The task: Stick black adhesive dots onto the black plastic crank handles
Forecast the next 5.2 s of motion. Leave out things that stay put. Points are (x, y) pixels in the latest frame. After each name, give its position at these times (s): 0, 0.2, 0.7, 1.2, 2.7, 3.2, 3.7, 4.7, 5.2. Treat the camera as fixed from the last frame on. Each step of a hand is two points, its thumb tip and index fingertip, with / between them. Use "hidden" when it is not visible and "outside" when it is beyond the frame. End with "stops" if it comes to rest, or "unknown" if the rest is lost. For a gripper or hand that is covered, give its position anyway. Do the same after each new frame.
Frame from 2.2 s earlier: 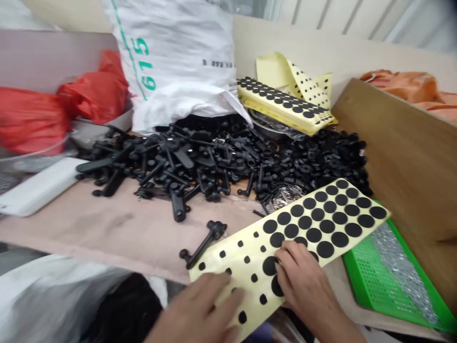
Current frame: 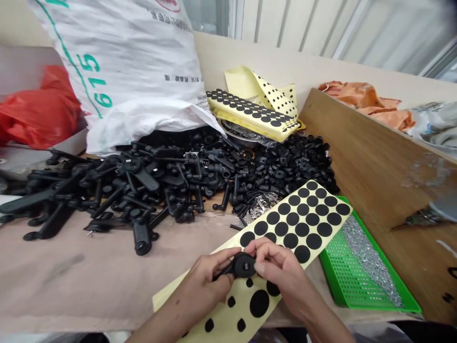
yellow sheet of black adhesive dots: (257, 252) (257, 252) (257, 252) (257, 252) (261, 260) (250, 255) (248, 254) (255, 247) (259, 244)
black adhesive dot: (259, 303) (259, 303) (259, 303) (259, 303) (259, 303) (259, 303) (243, 282) (240, 289) (243, 296)
left hand: (235, 279)/(246, 250) (234, 280)/(246, 251) (233, 279)/(248, 254) (239, 268)/(245, 258) unknown
right hand: (256, 267)/(260, 271) (256, 266)/(260, 270) (254, 270)/(259, 273) (251, 269)/(257, 273) (266, 309)/(256, 290) (257, 291)/(246, 284) (256, 286)/(246, 285) (254, 295)/(249, 303) (260, 294)/(254, 301)

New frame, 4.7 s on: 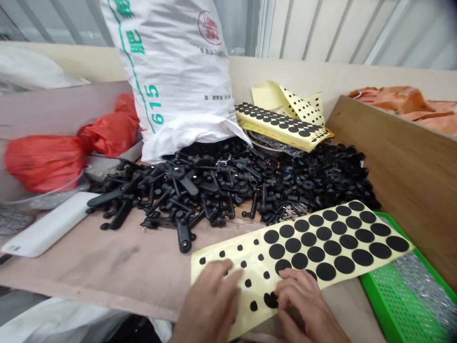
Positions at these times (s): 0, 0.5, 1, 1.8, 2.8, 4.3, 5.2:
black plastic crank handle: (184, 235) (184, 228) (184, 220) (265, 280) (263, 288) (261, 295) (229, 326)
black adhesive dot: (271, 300) (274, 309) (281, 298) (295, 279) (282, 277) (268, 289) (241, 298)
left hand: (231, 287)/(240, 273) (189, 231)/(187, 212) (181, 226)/(177, 210) (277, 279)/(282, 261) (273, 271)/(284, 266) (272, 291)/(274, 282) (228, 289)/(248, 289)

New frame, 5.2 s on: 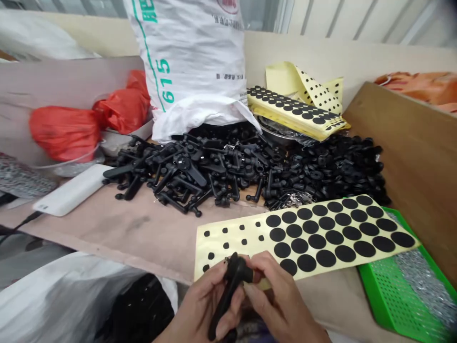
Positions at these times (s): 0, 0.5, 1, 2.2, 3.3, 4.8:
yellow sheet of black adhesive dots: (296, 243) (296, 243) (288, 242) (275, 239) (280, 234) (280, 234)
black plastic crank handle: (228, 291) (184, 325) hidden hidden hidden hidden
black plastic crank handle: hidden hidden hidden hidden (245, 214) (267, 262)
black adhesive dot: (241, 270) (201, 308) hidden hidden hidden hidden
black adhesive dot: (288, 268) (288, 268) (288, 268) (280, 263) (285, 271) (281, 254)
left hand: (229, 261)/(248, 263) (191, 295)/(210, 286) (227, 297)/(247, 278) (275, 285)/(281, 273) (253, 221)/(251, 210) (275, 244)/(280, 240)
right hand: (251, 282)/(242, 275) (241, 314)/(227, 292) (302, 276)/(293, 264) (291, 269)/(292, 280) (300, 270)/(303, 276) (295, 253)/(300, 259)

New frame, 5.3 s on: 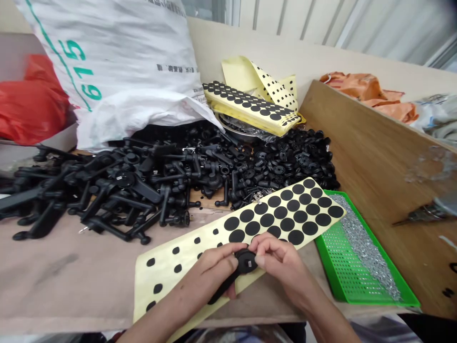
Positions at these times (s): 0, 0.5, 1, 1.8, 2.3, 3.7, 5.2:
black plastic crank handle: (230, 276) (230, 270) (213, 292) (223, 297) (229, 279) (221, 268) (234, 275)
black adhesive dot: (246, 261) (244, 263) (229, 267) (235, 272) (243, 269) (218, 256) (231, 266)
left hand: (240, 255)/(249, 248) (245, 262)/(248, 251) (232, 260)/(238, 258) (233, 270)/(241, 255) (235, 281)/(230, 255) (213, 256)/(214, 242) (230, 271)/(232, 249)
right hand: (255, 260)/(260, 265) (253, 262)/(257, 267) (258, 246)/(250, 245) (247, 277)/(238, 264) (255, 274)/(248, 266) (250, 275)/(240, 263) (249, 274)/(241, 281)

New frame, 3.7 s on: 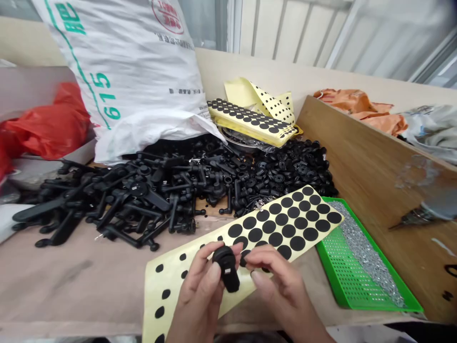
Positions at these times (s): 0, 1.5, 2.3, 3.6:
black plastic crank handle: (228, 269) (240, 276) (237, 290) (244, 316)
black adhesive dot: (224, 257) (236, 268) hidden hidden
left hand: (220, 257)/(220, 245) (235, 272)/(236, 252) (228, 271)/(233, 275) (238, 306)/(240, 319)
right hand: (254, 275)/(245, 264) (253, 274)/(246, 281) (252, 268)/(245, 265) (250, 313)/(269, 336)

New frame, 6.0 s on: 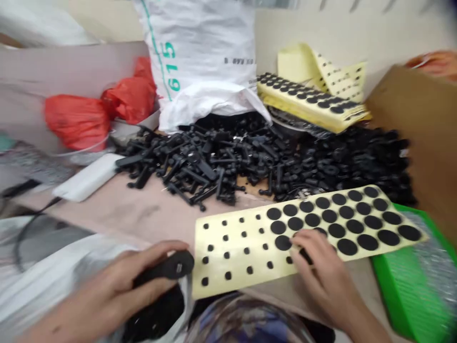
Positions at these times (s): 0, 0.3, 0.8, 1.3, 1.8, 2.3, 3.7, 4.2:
yellow sheet of black adhesive dots: (300, 235) (292, 236) (284, 236) (281, 234) (282, 234) (281, 234) (297, 223) (297, 223)
black plastic crank handle: hidden hidden hidden hidden hidden hidden (215, 180) (271, 237)
black adhesive dot: (283, 243) (283, 243) (283, 243) (277, 243) (277, 244) (277, 248) (285, 252) (313, 245)
right hand: (294, 257)/(288, 247) (288, 252)/(287, 243) (293, 249)/(284, 248) (292, 244)/(285, 249) (292, 244)/(284, 244) (290, 253)/(287, 259) (296, 251)/(299, 255) (322, 243)/(321, 250)

